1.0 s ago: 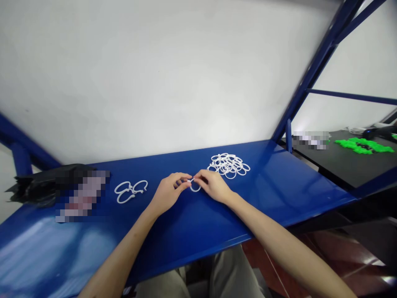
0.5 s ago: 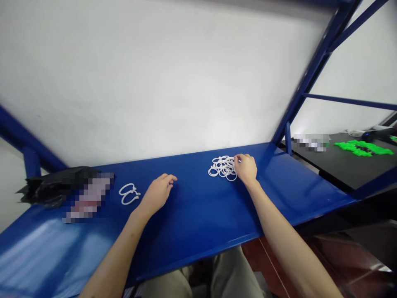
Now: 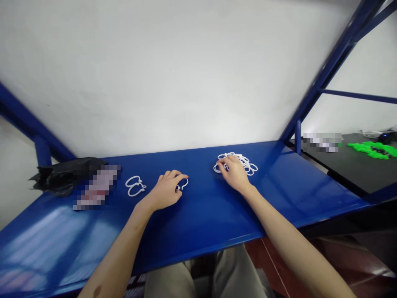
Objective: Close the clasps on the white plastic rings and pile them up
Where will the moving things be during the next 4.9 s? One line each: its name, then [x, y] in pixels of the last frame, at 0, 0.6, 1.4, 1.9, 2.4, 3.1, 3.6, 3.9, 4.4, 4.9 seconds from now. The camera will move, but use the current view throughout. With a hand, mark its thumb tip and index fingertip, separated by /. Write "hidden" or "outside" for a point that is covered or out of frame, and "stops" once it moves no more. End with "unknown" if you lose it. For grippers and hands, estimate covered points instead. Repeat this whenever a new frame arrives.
white plastic clasp ring: [182, 184] [199, 180] [206, 176] hidden hidden hidden hidden hidden hidden hidden
white plastic clasp ring: [136, 190] [136, 190] [136, 190] [157, 184] [178, 178] [189, 177] [195, 178] [194, 181] [194, 183] [238, 158]
white plastic clasp ring: [133, 181] [133, 181] [133, 181] hidden hidden hidden hidden hidden hidden [175, 177]
left hand: [175, 188]/[187, 178] [196, 180]/[196, 182] [189, 176]/[185, 174] [156, 176]/[154, 172] [182, 178]/[188, 173] [188, 183]/[192, 172] [191, 176]/[190, 172] [189, 175]/[189, 177] [189, 175]/[191, 178] [175, 182]/[176, 172]
right hand: [220, 163]/[217, 164] [202, 177]/[200, 179] [207, 172]/[203, 173] [223, 155]/[222, 156] [206, 170]/[203, 169] [193, 181]/[191, 171] [197, 174]/[195, 174] [193, 177]/[195, 178] [193, 180]/[195, 182] [236, 155]/[234, 155]

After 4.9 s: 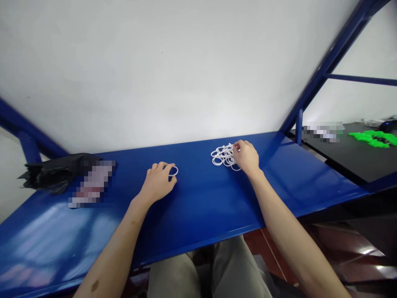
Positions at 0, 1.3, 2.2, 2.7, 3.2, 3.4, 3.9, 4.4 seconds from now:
white plastic clasp ring: [172, 171] [186, 170] [195, 178] [198, 182] [218, 155] hidden hidden hidden
left hand: [173, 175]/[174, 166] [188, 174]/[187, 163] [185, 171]/[190, 170] [184, 174]/[190, 178] [187, 173]/[187, 173] stops
right hand: [236, 147]/[234, 147] [211, 160]/[208, 158] [195, 173]/[192, 175] [195, 178]/[193, 180] [216, 152]/[212, 152] [233, 146]/[231, 144] [217, 156]/[223, 147] [214, 157]/[221, 148]

